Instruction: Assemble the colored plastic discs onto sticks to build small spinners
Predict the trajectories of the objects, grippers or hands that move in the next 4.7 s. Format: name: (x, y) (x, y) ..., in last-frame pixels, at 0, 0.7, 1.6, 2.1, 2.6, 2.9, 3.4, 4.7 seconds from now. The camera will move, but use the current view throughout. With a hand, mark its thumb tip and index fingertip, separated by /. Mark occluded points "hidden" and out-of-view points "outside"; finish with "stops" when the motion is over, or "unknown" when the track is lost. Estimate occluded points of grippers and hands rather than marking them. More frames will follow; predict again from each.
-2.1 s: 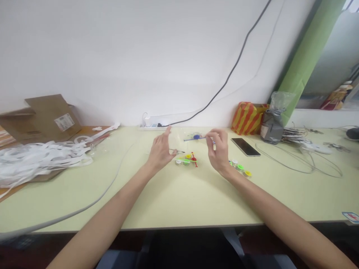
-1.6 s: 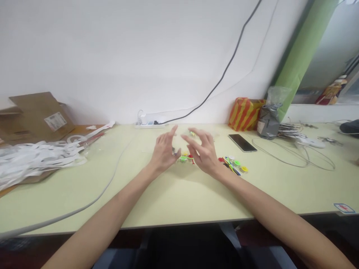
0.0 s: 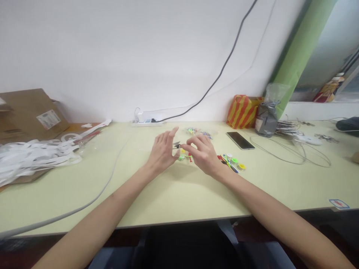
clear plastic bag: (179, 140) (177, 142) (177, 143) (178, 144) (177, 143) (178, 145) (170, 143) hidden
black disc spinner: (178, 146) (172, 148) (170, 152) (171, 154) (171, 154) (173, 157) (166, 149) hidden
yellow disc spinner: (183, 152) (183, 152) (183, 152) (185, 150) (181, 145) (175, 148) (166, 146) hidden
left hand: (179, 149)/(178, 128) (178, 149)/(176, 127) (175, 152)/(172, 127) (175, 155)/(175, 133) (176, 154)/(175, 132) (179, 156)/(182, 134) (169, 147)/(168, 125) (181, 153)/(181, 129)
right hand: (189, 147)/(181, 149) (191, 144)/(182, 135) (194, 150)/(194, 151) (191, 149)/(193, 152) (192, 142)/(191, 145) (185, 148)/(183, 150) (197, 149)/(186, 144) (180, 155)/(175, 150)

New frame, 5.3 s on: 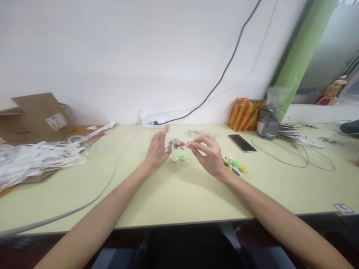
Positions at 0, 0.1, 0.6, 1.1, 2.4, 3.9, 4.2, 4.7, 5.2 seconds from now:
clear plastic bag: (174, 143) (176, 144) (178, 140) (169, 134) (165, 133) (164, 132) (165, 135) (160, 135) (165, 138)
blue disc spinner: (171, 144) (173, 143) (172, 141) (172, 140) (160, 148) (169, 146) (170, 145) (161, 144) (168, 148)
black disc spinner: (176, 146) (177, 146) hidden hidden (165, 141) hidden hidden (170, 137) (175, 106)
yellow disc spinner: (176, 141) (181, 142) (182, 139) (166, 134) hidden hidden hidden hidden hidden
red disc spinner: (182, 143) (184, 144) (186, 142) hidden (186, 125) (165, 142) (164, 144) (156, 143) (163, 148)
left hand: (171, 146)/(170, 126) (171, 146)/(171, 127) (178, 145)/(180, 134) (179, 142)/(178, 138) (168, 145)/(163, 131) (171, 147)/(164, 125) (170, 147)/(167, 134) (167, 146)/(164, 137) (173, 152)/(171, 144)
right hand: (191, 146)/(187, 148) (194, 144)/(189, 146) (194, 148)/(187, 133) (193, 158)/(193, 157) (190, 127)/(189, 129) (169, 117)/(166, 125) (180, 118)/(175, 115) (174, 137)/(174, 139) (176, 98)/(177, 102)

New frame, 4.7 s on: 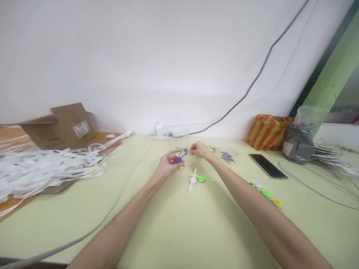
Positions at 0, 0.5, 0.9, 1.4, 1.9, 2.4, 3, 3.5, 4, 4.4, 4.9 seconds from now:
clear plastic bag: (178, 149) (184, 153) (183, 156) (185, 157) (185, 156) (187, 158) (182, 149) (186, 152) (191, 153) (190, 154) (189, 156)
blue disc spinner: (179, 159) (186, 165) (188, 167) (187, 164) (185, 166) (189, 168) (182, 159) (187, 162) (191, 165) (190, 166) (189, 168)
black disc spinner: (186, 150) (199, 121) (182, 156) hidden hidden hidden hidden hidden hidden hidden hidden
yellow disc spinner: hidden hidden hidden hidden (204, 139) (192, 140) (177, 156) (181, 159) (185, 161) stops
red disc spinner: (175, 159) (181, 165) (183, 167) (182, 164) (181, 165) hidden hidden hidden hidden hidden hidden
green disc spinner: (201, 179) (201, 179) (201, 179) (201, 179) (201, 179) (201, 179) (201, 179) (202, 178) (222, 154) (222, 146) hidden
left hand: (186, 163)/(182, 151) (193, 171)/(190, 160) (195, 172)/(192, 161) (194, 168)/(190, 157) (194, 171)/(191, 160) (198, 173)/(195, 161) (190, 162)/(185, 153) (193, 167)/(190, 155) (197, 170)/(194, 158) stops
right hand: (191, 151)/(191, 152) (202, 115)/(202, 119) (190, 132)/(186, 135) (190, 156)/(185, 150) (203, 136)/(201, 137) (197, 129)/(193, 131) (205, 147)/(201, 148) (208, 179)/(209, 183) (227, 155)/(226, 159) (229, 145)/(225, 148) unknown

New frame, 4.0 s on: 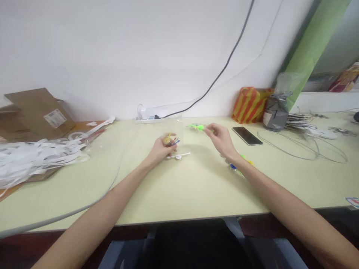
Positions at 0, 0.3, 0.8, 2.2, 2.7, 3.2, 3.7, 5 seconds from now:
clear plastic bag: (173, 131) (172, 132) (171, 134) (163, 130) (176, 140) (178, 139) (179, 137) (178, 142)
blue disc spinner: (174, 143) (173, 144) (172, 146) (167, 143) (179, 155) (180, 153) (181, 150) (180, 154)
yellow disc spinner: (167, 140) (168, 141) (168, 141) (160, 137) (173, 146) (176, 145) (178, 145) (174, 148)
green disc spinner: (200, 128) (198, 119) hidden (163, 133) (179, 144) (179, 143) (182, 143) (180, 147)
white disc spinner: (178, 157) (178, 157) (178, 157) (182, 142) (178, 126) (176, 137) (174, 139) (173, 146)
left hand: (179, 146)/(177, 136) (179, 147)/(177, 137) (180, 147)/(177, 137) (172, 135)/(164, 128) (186, 149)/(182, 137) (185, 147)/(181, 135) (182, 142)/(181, 131) (164, 130)/(164, 120)
right hand: (205, 129)/(205, 133) (206, 117)/(203, 121) unknown

